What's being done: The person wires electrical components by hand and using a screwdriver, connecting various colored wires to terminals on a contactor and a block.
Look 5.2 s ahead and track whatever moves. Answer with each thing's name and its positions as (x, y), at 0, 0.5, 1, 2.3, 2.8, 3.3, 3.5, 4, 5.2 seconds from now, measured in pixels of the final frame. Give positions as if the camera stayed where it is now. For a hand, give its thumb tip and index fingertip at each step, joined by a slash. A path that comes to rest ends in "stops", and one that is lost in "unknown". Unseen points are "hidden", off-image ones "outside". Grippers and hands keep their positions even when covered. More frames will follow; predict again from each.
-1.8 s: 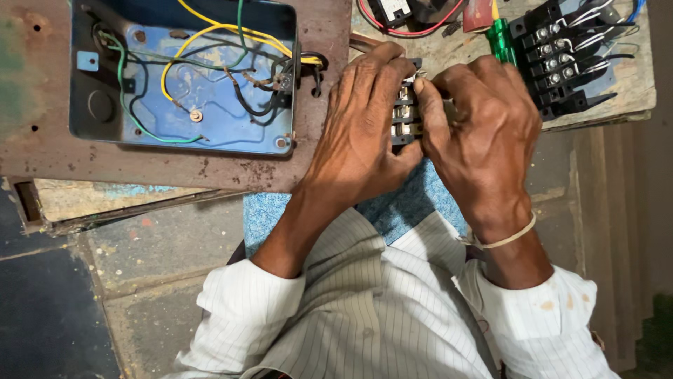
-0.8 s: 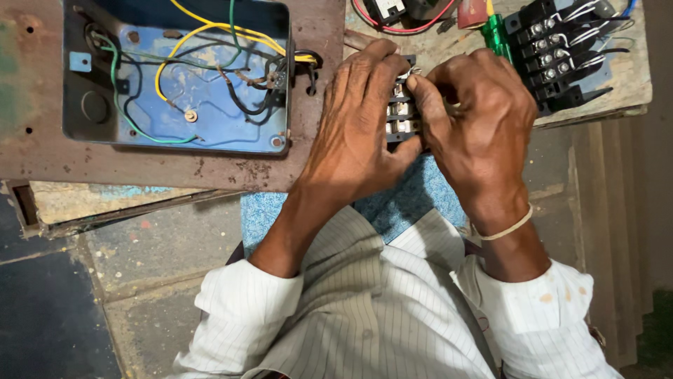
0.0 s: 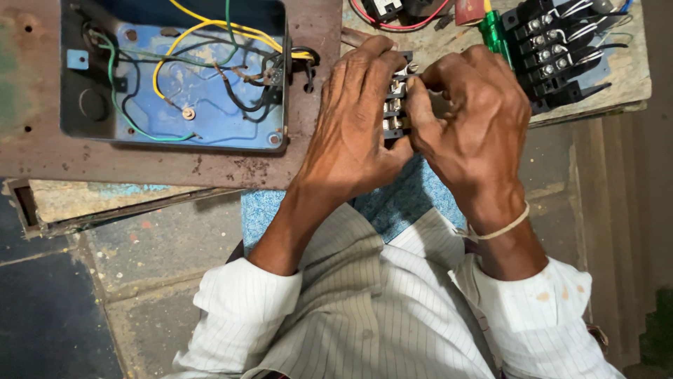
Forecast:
small grey contactor block with screw terminals: (391, 96) (391, 98) (399, 95) (440, 80) stops
left hand: (400, 127)/(400, 56) (402, 130)/(398, 56) (402, 125)/(399, 53) (484, 170)/(496, 133) (481, 175)/(495, 142) (474, 173)/(487, 142) (473, 171)/(487, 140) (474, 169)/(486, 139) (495, 85)/(512, 72)
right hand: (419, 84)/(434, 89) (413, 80)/(433, 88) (420, 82)/(435, 85) (517, 108)/(520, 106) (507, 109)/(513, 102) (516, 88)/(508, 86) (509, 99)/(514, 78) (506, 96)/(514, 83) (520, 85)/(502, 73)

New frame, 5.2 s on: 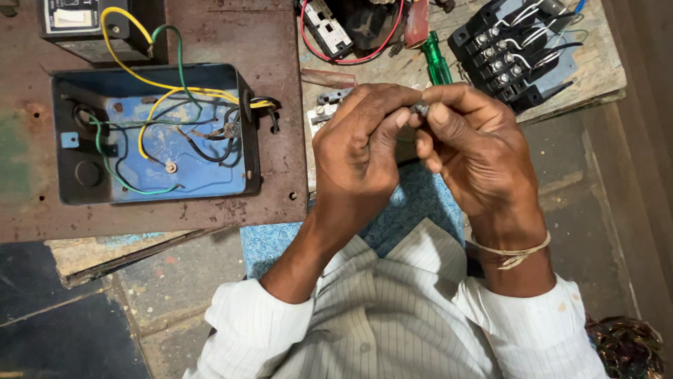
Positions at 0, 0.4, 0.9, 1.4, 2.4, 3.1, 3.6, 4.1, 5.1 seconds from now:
small grey contactor block with screw terminals: (330, 109) (330, 109) (330, 109) (330, 109) (331, 142) stops
small metal terminal screw: (420, 109) (420, 110) (418, 115) (416, 111) (369, 141) (366, 139) (363, 138) (360, 136) (361, 143)
left hand: (406, 113)/(417, 98) (406, 117)/(411, 110) (404, 115)/(405, 108) (334, 125)/(339, 102) (371, 176)/(350, 123) (370, 176)/(353, 138) (368, 172)/(351, 134) (369, 171)/(350, 134) (371, 173)/(344, 121)
right hand: (441, 103)/(425, 94) (440, 103)/(426, 101) (435, 107)/(422, 106) (433, 105)/(424, 104) (377, 137)/(378, 135) (369, 136)/(374, 137) (365, 135)/(371, 132) (363, 135)/(369, 135) (366, 137)/(375, 141)

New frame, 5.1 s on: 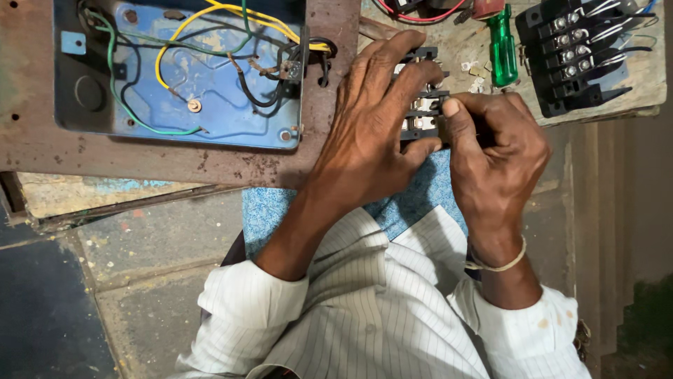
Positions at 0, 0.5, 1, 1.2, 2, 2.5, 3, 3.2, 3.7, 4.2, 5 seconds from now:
small grey contactor block with screw terminals: (416, 95) (417, 97) (417, 95) (416, 97) (417, 98) (417, 97) (416, 100) (414, 101) (413, 100) (418, 98) (430, 100)
left hand: (432, 144)/(438, 75) (434, 147)/(435, 73) (430, 143)/(431, 71) (431, 146)/(433, 73) (424, 142)/(435, 72) (421, 138)/(436, 73) (419, 136)/(437, 73) (417, 141)/(435, 77) (418, 140)/(432, 78) (434, 152)/(444, 96) (437, 151)/(446, 87)
right hand: (451, 101)/(453, 108) (447, 102)/(451, 107) (448, 99)/(454, 102) (444, 105)/(454, 103) (442, 107)/(453, 109) (443, 107)/(455, 111) (446, 101)/(453, 103) (441, 102)/(457, 114) (443, 104)/(451, 99) (489, 117)/(486, 110) (470, 112)/(461, 106)

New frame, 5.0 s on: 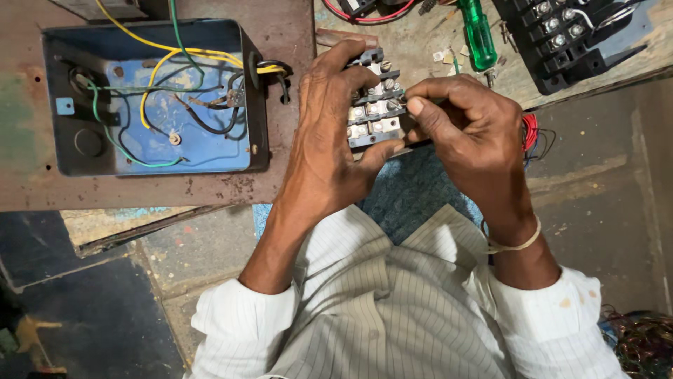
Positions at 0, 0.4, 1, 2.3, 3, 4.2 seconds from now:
right hand: (414, 103)/(408, 97) (415, 105)/(405, 99) (414, 108)/(409, 109) (408, 114)/(408, 112) (402, 117)/(409, 117) (400, 108)/(400, 112)

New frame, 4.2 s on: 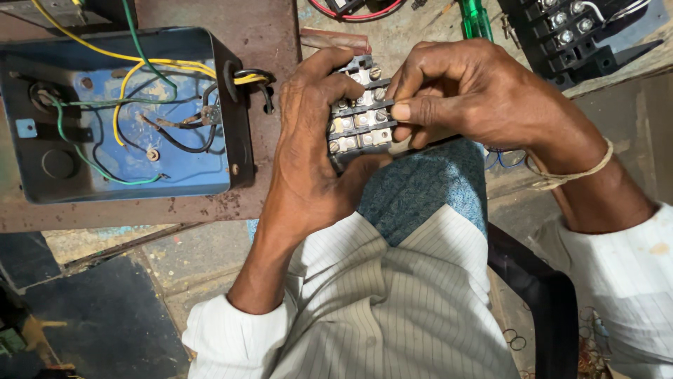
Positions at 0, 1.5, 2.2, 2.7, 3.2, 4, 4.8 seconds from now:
small grey contactor block with screw terminals: (357, 111) (352, 105) (355, 103) (354, 102) (352, 97) (358, 103) (362, 104)
left hand: (390, 158)/(356, 99) (385, 158)/(350, 92) (389, 156)/(353, 93) (385, 153)/(351, 92) (380, 148)/(349, 88) (396, 156)/(357, 94) (409, 164)/(362, 95)
right hand: (398, 110)/(399, 114) (401, 103)/(398, 104) (397, 104)/(404, 107) (395, 102)/(400, 105) (394, 97)/(391, 93) (395, 103)/(400, 101) (397, 100)/(406, 99)

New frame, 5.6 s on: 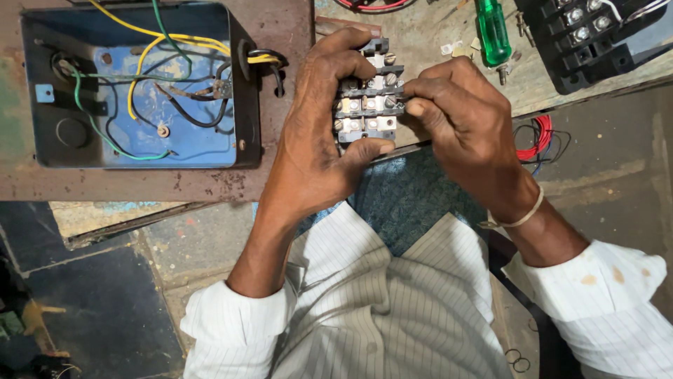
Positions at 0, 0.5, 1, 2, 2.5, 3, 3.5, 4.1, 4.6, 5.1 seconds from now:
green-handled screwdriver: (492, 27) (492, 27) (492, 27) (492, 27) (492, 27) (492, 27) (492, 27) (492, 27) (466, 20) (467, 15)
left hand: (402, 152)/(363, 84) (404, 157)/(365, 83) (405, 155)/(364, 82) (404, 147)/(367, 79) (397, 145)/(374, 77) (393, 139)/(370, 72) (397, 136)/(369, 66) (403, 139)/(373, 57) (403, 139)/(374, 61) (407, 136)/(374, 54)
right hand: (406, 100)/(410, 93) (397, 97)/(410, 99) (406, 95)/(406, 100) (407, 98)/(408, 92) (484, 92)/(474, 85) (570, 18)/(569, 2) (505, 67)/(520, 52) (513, 65)/(525, 38) (492, 92)/(493, 64) (507, 52)/(509, 35)

